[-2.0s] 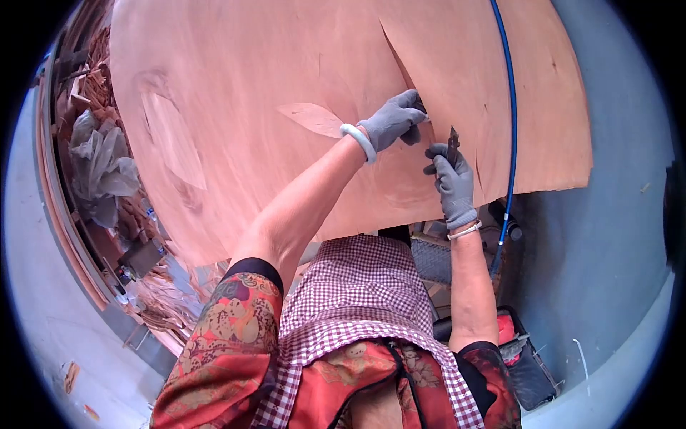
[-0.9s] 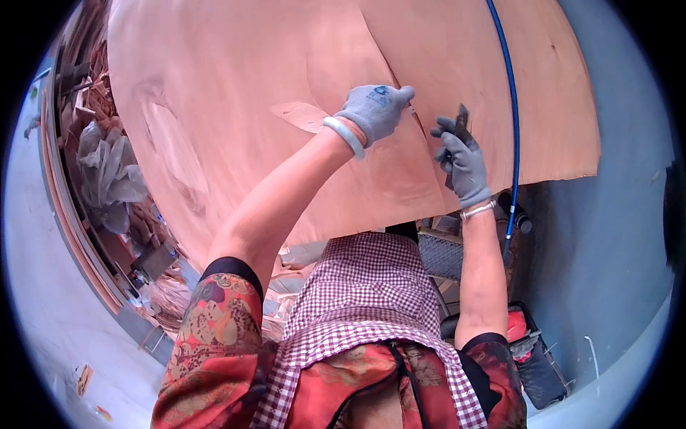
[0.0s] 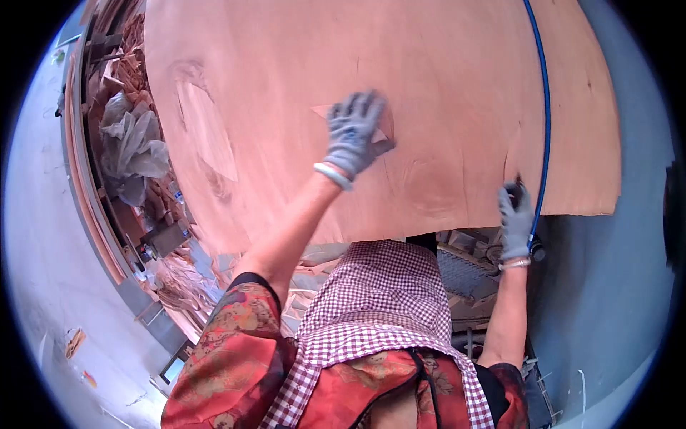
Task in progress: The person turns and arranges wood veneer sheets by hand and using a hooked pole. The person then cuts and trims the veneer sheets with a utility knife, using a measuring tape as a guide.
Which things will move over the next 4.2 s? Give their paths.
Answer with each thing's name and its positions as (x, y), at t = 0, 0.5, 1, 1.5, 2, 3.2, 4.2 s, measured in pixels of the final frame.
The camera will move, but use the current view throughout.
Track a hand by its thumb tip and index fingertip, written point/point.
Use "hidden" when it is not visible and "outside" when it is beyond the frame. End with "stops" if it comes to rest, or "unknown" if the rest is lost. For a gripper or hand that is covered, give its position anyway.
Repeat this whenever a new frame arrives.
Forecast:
utility knife: (517, 191) (534, 225) (536, 240) (538, 270) (496, 268) (137, 225) hidden
long blue hooked pole: (544, 80) (543, 77) outside hidden outside (96, 131) (98, 195)
left hand: (390, 136)/(387, 112) (339, 97)/(335, 107) (298, 259)/(296, 256) (290, 306)/(291, 302) (316, 319)/(317, 313) (256, 324)/(256, 320) (223, 317)/(225, 314)
right hand: (501, 191)/(510, 184) (527, 228)/(535, 225) (538, 264)/(535, 270) (525, 263)/(517, 271) (469, 255)/(472, 263) (140, 220)/(144, 227) (115, 242)/(116, 243)

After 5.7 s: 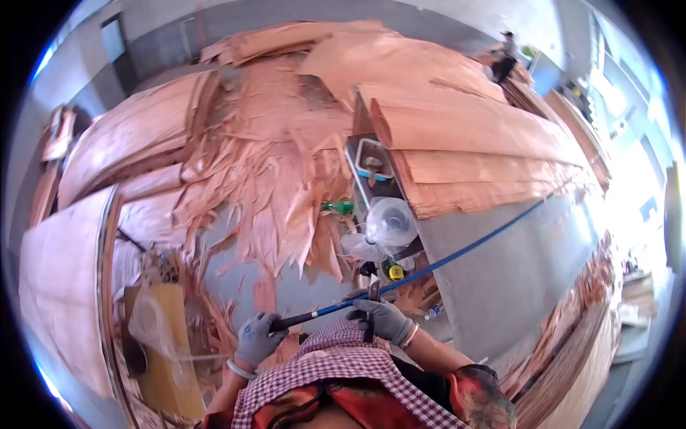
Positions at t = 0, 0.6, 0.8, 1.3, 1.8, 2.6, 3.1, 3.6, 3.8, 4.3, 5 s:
utility knife: (372, 300) (361, 161) (353, 135) (388, 95) (390, 131) (392, 215) (397, 172) hidden hidden hidden hidden
long blue hooked pole: (466, 250) (428, 127) (407, 107) (401, 56) (420, 73) (471, 116) (468, 122) (461, 130) (471, 151) (517, 212) (496, 161)
large wavy-grained veneer sheet: (472, 134) (472, 134) (472, 134) (472, 134) (441, 107) (454, 126) (454, 126) (454, 126) (447, 135) (447, 135) (465, 113)
left hand: (287, 332)/(280, 322) (296, 197)/(292, 196) (293, 162)/(288, 161) (302, 108)/(298, 109) (330, 105)/(327, 107) (382, 139)/(377, 142) (395, 157)/(395, 162) (384, 114)/(385, 117) (370, 93)/(369, 89) (366, 89)/(365, 86) (392, 49)/(392, 49)
right hand: (360, 302)/(353, 299) (350, 163)/(347, 162) (345, 140)/(343, 141) (365, 93)/(367, 92) (425, 105)/(428, 94) (383, 213)/(385, 209) (388, 168)/(390, 164) (372, 153)/(374, 152) (386, 183)/(388, 185) (433, 261)/(443, 260) (407, 211)/(424, 224)

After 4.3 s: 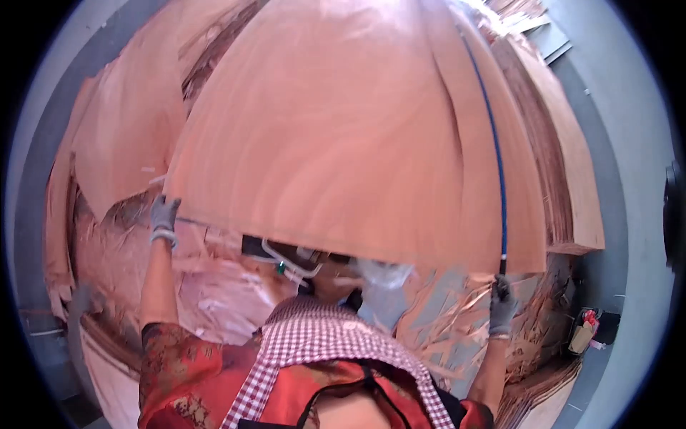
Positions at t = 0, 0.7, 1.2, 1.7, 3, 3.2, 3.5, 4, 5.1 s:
long blue hooked pole: (497, 150) (438, 115) (415, 83) (420, 81) (509, 148) (531, 152) (511, 141) (490, 154) (507, 148)
large wavy-grained veneer sheet: (343, 139) (359, 101) (314, 90) (322, 91) (414, 99) (433, 100) (432, 107) (485, 147) (464, 112)
left hand: (177, 199)/(169, 194) (139, 150)/(140, 149) (108, 154)/(110, 154) (159, 198)/(159, 198) (238, 228)/(237, 223) (242, 230)/(237, 229) (301, 235)/(298, 231) (446, 269)/(448, 274) (461, 310)/(456, 306)
right hand: (494, 286)/(499, 277) (444, 290)/(456, 269) (430, 269)/(437, 253) (438, 271)/(448, 258) (499, 294)/(502, 293) (522, 296)/(525, 294) (499, 276)/(499, 274) (500, 269)/(494, 267) (548, 218)/(554, 198)

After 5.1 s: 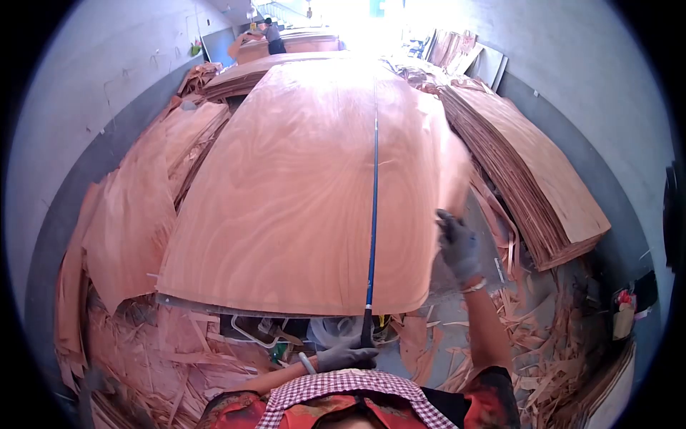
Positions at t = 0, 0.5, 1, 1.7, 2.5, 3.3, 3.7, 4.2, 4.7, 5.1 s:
utility knife: hidden (312, 288) hidden hidden (445, 288) (448, 288) (444, 288) (455, 280) (430, 299) (422, 298)
long blue hooked pole: (375, 193) (381, 257) (385, 314) (394, 313) hidden hidden hidden hidden hidden hidden
large wavy-grained veneer sheet: (322, 182) (294, 180) (299, 213) (298, 195) (260, 207) (259, 197) (256, 196) (249, 191) (249, 201) (249, 198)
left hand: (376, 349)/(377, 348) (389, 329)/(386, 334) (392, 330)/(390, 335) (403, 335)/(399, 338) (184, 277)/(182, 276) (160, 276)/(156, 275) (145, 251)/(145, 252) (99, 214)/(100, 215) (139, 276)/(139, 276) (152, 285)/(150, 287)
right hand: (445, 234)/(439, 212) (325, 280)/(324, 278) (422, 288)/(426, 276) (433, 290)/(434, 288) (431, 291)/(437, 282) (431, 292)/(447, 277) (428, 293)/(441, 278) (437, 286)/(452, 266) (412, 303)/(427, 289) (406, 301)/(416, 290)

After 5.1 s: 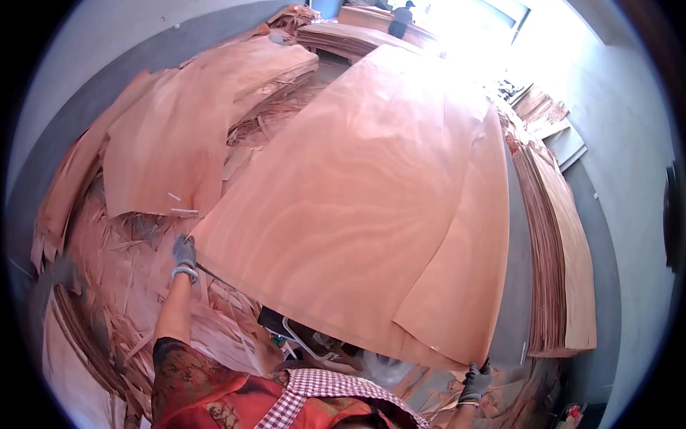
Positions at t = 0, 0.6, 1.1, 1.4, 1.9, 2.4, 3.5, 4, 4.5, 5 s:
utility knife: (486, 366) (487, 368) (481, 366) (481, 370) (488, 345) (490, 343) hidden hidden (470, 360) (466, 358)
long blue hooked pole: hidden hidden hidden hidden hidden hidden (515, 291) (501, 277) (486, 242) (479, 271)
large wavy-grained veneer sheet: (370, 198) (379, 198) (378, 203) (380, 198) (370, 198) (351, 213) (445, 222) (429, 239) (395, 244) (393, 271)
left hand: (190, 236)/(185, 236) (185, 233)/(184, 234) (194, 239)/(194, 238) (187, 253)/(188, 253) (200, 237)/(198, 239) (198, 240)/(195, 242) (333, 318)/(334, 298) (313, 303)/(311, 288) (270, 298)/(277, 300) (280, 284)/(285, 292)
right hand: (473, 364)/(482, 356) (475, 364)/(485, 358) (470, 362)/(479, 356) (471, 365)/(483, 358) (475, 341)/(486, 336) (476, 343)/(489, 337) (479, 422)/(479, 423) (492, 382)/(490, 381) (461, 361)/(463, 354) (461, 361)/(459, 354)

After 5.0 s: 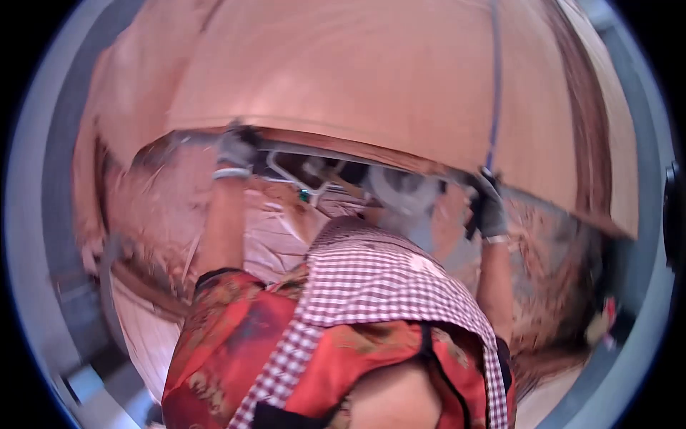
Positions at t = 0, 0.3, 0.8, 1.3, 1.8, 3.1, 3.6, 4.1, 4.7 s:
utility knife: (491, 178) (486, 174) (479, 169) (482, 175) (484, 182) (572, 157) (571, 309) (576, 254) (599, 178)
long blue hooked pole: (497, 75) (480, 93) (480, 51) (482, 55) (462, 34) stops
large wavy-grained veneer sheet: (370, 70) (413, 71) (424, 33) (432, 38) (423, 40) (514, 84) stops
left hand: (238, 118)/(243, 124) (234, 117)/(245, 121) (241, 123)/(237, 126) (248, 122)/(244, 129) (253, 124)/(251, 130) (564, 163)/(568, 147) (568, 167)/(573, 151) (581, 167)/(580, 146) (582, 165)/(580, 144)
right hand: (483, 181)/(481, 172) (474, 175)/(473, 170) (468, 170)/(468, 166) (477, 172)/(478, 167) (483, 190)/(482, 177) (572, 165)/(572, 169) (565, 306)/(565, 309) (575, 261)/(574, 259) (600, 184)/(598, 183)

